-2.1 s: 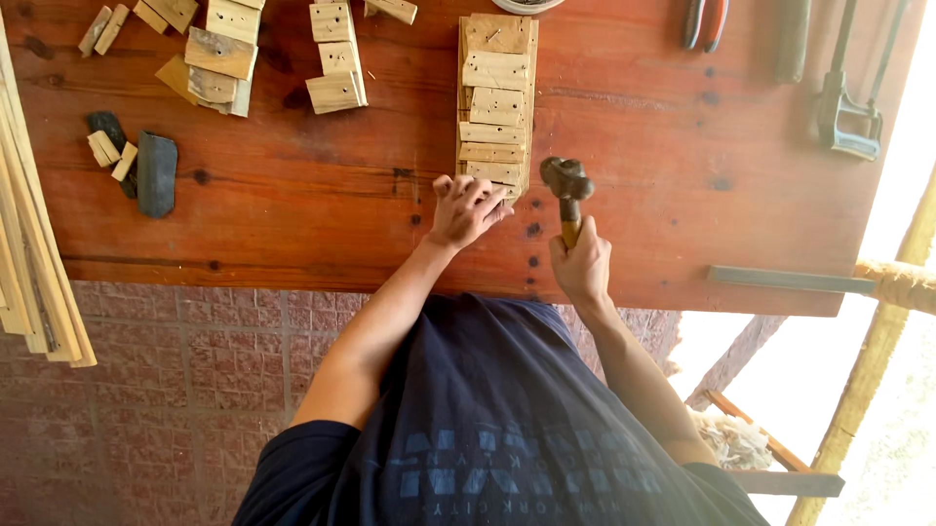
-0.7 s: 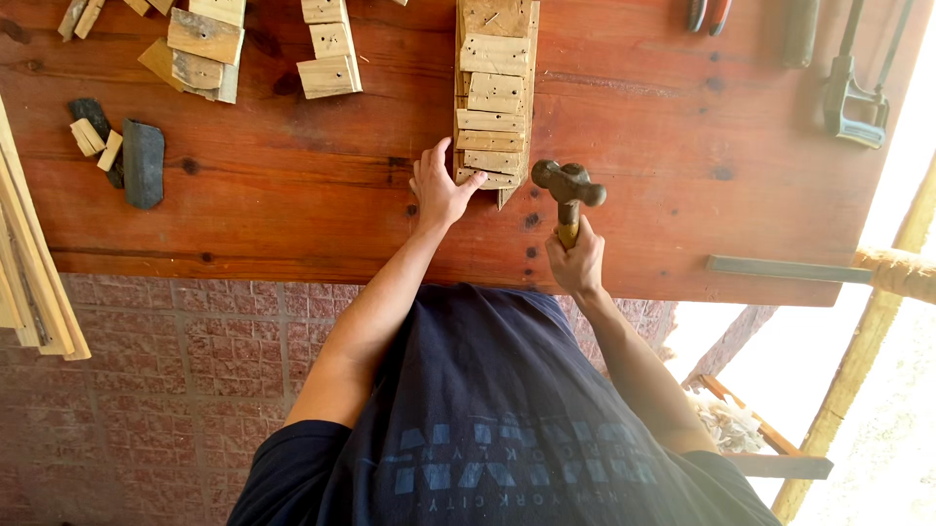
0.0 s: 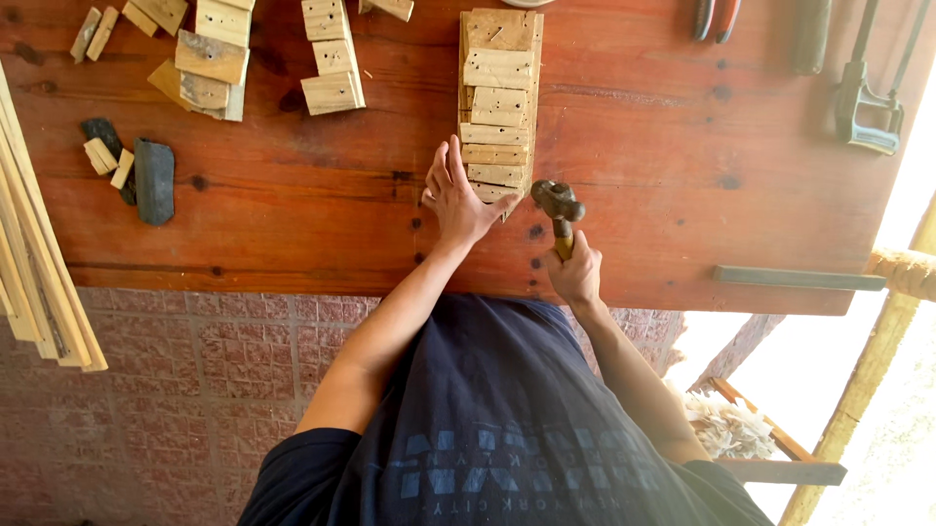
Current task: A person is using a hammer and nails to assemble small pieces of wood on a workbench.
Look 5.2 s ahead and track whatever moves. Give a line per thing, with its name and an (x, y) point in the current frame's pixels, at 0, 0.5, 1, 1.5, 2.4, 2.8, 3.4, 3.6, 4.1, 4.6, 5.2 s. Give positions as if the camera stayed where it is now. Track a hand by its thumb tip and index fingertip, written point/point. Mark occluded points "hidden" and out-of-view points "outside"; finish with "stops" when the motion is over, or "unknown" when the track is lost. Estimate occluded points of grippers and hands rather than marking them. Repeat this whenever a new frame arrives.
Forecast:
ball-peen hammer with yellow handle: (562, 228) (594, 140) outside outside outside outside outside outside (582, 56) (552, 62) (556, 59)
small metal nail: (494, 32) (494, 32) hidden hidden (528, 29) (523, 28) (525, 27) (526, 27) (527, 27) (520, 38) (523, 33)
left hand: (523, 195)/(452, 137) (513, 158)/(478, 113) (527, 90)/(502, 41) (501, 76)/(497, 46) (520, 66)/(520, 43) (519, 61)/(520, 38) (533, 27)/(532, 29) (534, 24)/(534, 25) (523, 22)/(526, 25) (525, 31)/(525, 32) (523, 32)/(527, 31)
right hand: (555, 253)/(565, 250) (573, 184)/(586, 150) (622, 32)/outside (507, 33)/(499, 38) (533, 27)/(535, 19) (526, 29)/(524, 29) (616, 18)/(619, 6) (613, 13)/(656, 3) (565, 88)/(584, 97) (554, 108)/(561, 105) (555, 108)/(562, 103)

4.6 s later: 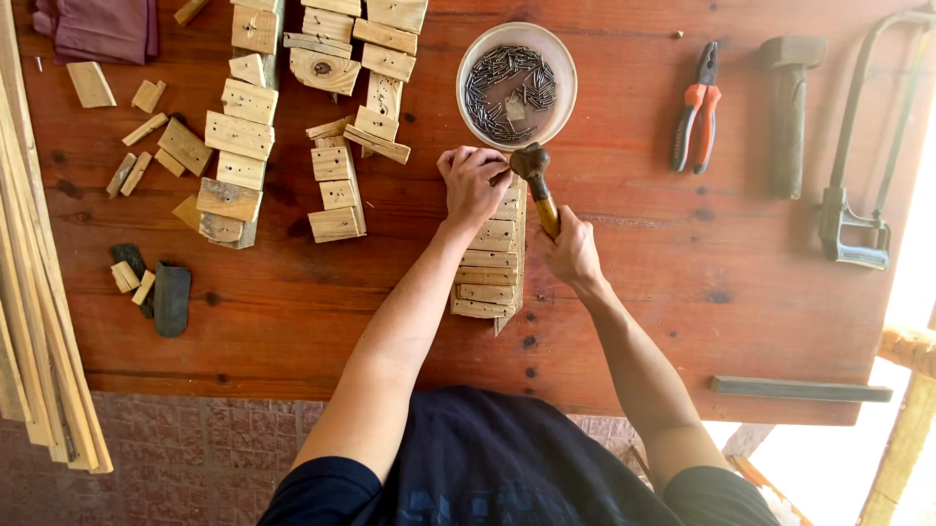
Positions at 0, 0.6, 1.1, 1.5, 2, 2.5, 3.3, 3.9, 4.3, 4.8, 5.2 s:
ball-peen hammer with yellow handle: (540, 190) (543, 188) (539, 194) (547, 186) (539, 194) (548, 192) (556, 198) (583, 233) (595, 145) (608, 128) (634, 137)
left hand: (513, 166)/(513, 167) (511, 166)/(515, 165) (514, 166)/(514, 165) (510, 165)/(513, 164) (512, 166)/(514, 165) (505, 179)/(497, 161) (508, 175)/(502, 160) (517, 172)/(517, 169) (589, 234)/(598, 208) (581, 242)/(586, 219) (449, 276)/(446, 262)
right hand: (541, 233)/(549, 229) (542, 234)/(549, 228) (543, 237)/(552, 231) (547, 234)/(554, 230) (544, 238)/(554, 231) (544, 233)/(552, 227) (537, 246)/(541, 241) (581, 269)/(582, 263) (614, 183)/(630, 162) (615, 159)/(640, 132) (537, 278)/(536, 273)

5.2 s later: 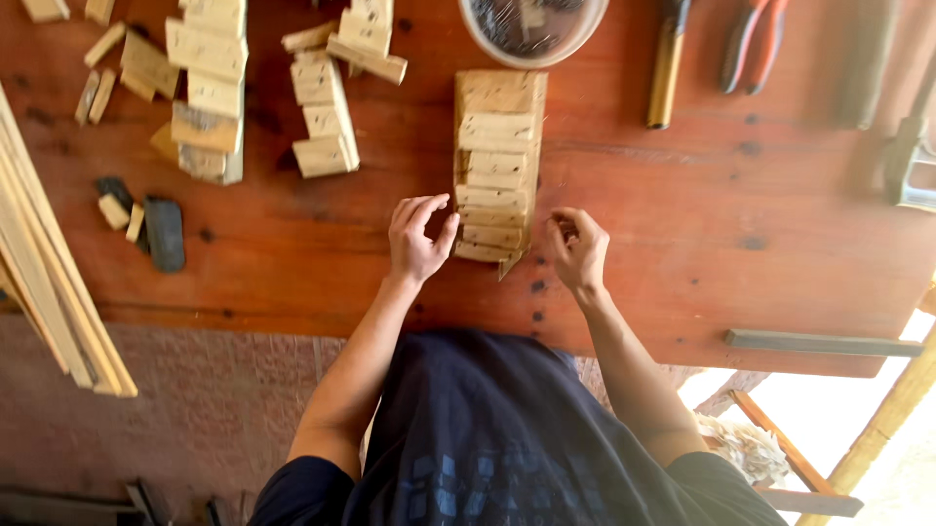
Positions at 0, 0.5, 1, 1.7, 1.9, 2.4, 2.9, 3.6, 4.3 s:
small metal nail: hidden hidden hidden (552, 26) (533, 160) (502, 263) (479, 252) (474, 254) (468, 251)
left hand: (453, 213)/(449, 198) (473, 260)/(460, 187) (495, 72)/(475, 19) (448, 128)/(446, 95) (449, 207)/(447, 187) (468, 263)/(453, 232) (463, 264)/(453, 240) (456, 260)/(454, 241) (454, 257)/(451, 241)
right hand: (550, 217)/(550, 211) (517, 181)/(514, 173) (539, 29)/(540, 15) (550, 41)/(558, 13) (535, 171)/(536, 158) (505, 268)/(506, 258) (485, 256)/(482, 253) (481, 253)/(480, 251) (474, 250)/(471, 252)

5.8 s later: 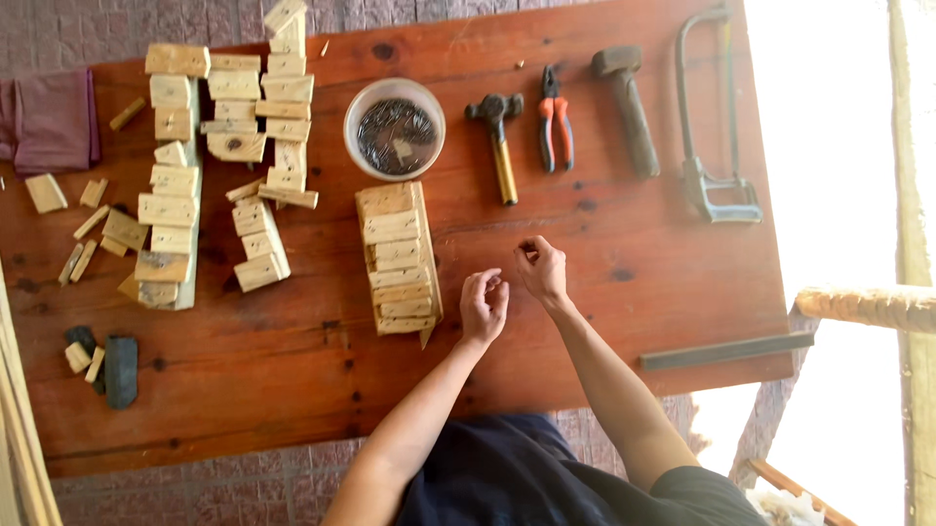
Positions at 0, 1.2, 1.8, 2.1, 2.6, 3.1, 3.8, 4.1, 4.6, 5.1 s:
ball-peen hammer with yellow handle: (500, 143) (517, 255) (418, 360) (409, 355) (410, 340) (416, 341) (421, 342) stops
small metal nail: (519, 251) hidden (382, 332) stops
left hand: (502, 284)/(498, 273) (465, 368)/(466, 369) (387, 336)/(381, 330) (391, 328)/(387, 327) stops
right hand: (515, 251)/(518, 247) (494, 282)/(506, 288) (411, 389)/(418, 401) (408, 383)/(414, 388) (415, 369)/(418, 362) (423, 371)/(423, 359) (429, 373)/(430, 362) (426, 371)/(428, 359) (431, 370)/(433, 358) (433, 368)/(434, 360)

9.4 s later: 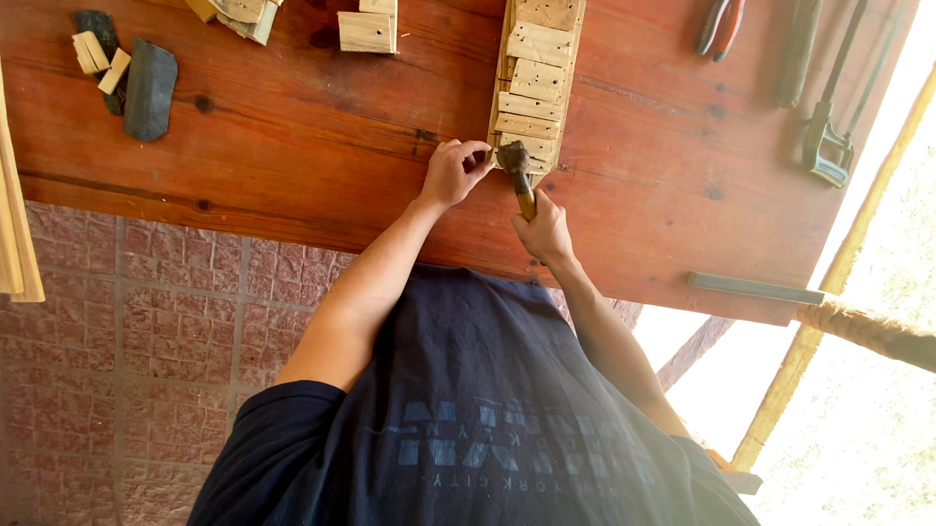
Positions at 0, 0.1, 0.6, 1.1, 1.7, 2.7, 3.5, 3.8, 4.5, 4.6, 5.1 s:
ball-peen hammer with yellow handle: (522, 184) (525, 185) (575, 212) (586, 213) (584, 211) (558, 173) (580, 159) (567, 144) (536, 123) (540, 111) (574, 107)
left hand: (494, 165)/(491, 152) (494, 163)/(491, 152) (515, 155)/(492, 137) (504, 169)/(496, 146) (515, 170)/(511, 142) (507, 174)/(501, 145) (523, 146)/(512, 114) (520, 141)/(510, 112) (492, 117)/(490, 97) (493, 112)/(491, 94) (518, 68)/(503, 54)
right hand: (526, 218)/(531, 212) (523, 223)/(529, 218) (556, 239)/(556, 234) (568, 240)/(569, 233) (566, 239)/(567, 230) (543, 205)/(543, 200) (566, 187)/(567, 182) (561, 180)/(563, 175) (527, 164)/(533, 160) (531, 151)/(534, 146) (563, 143)/(570, 141)

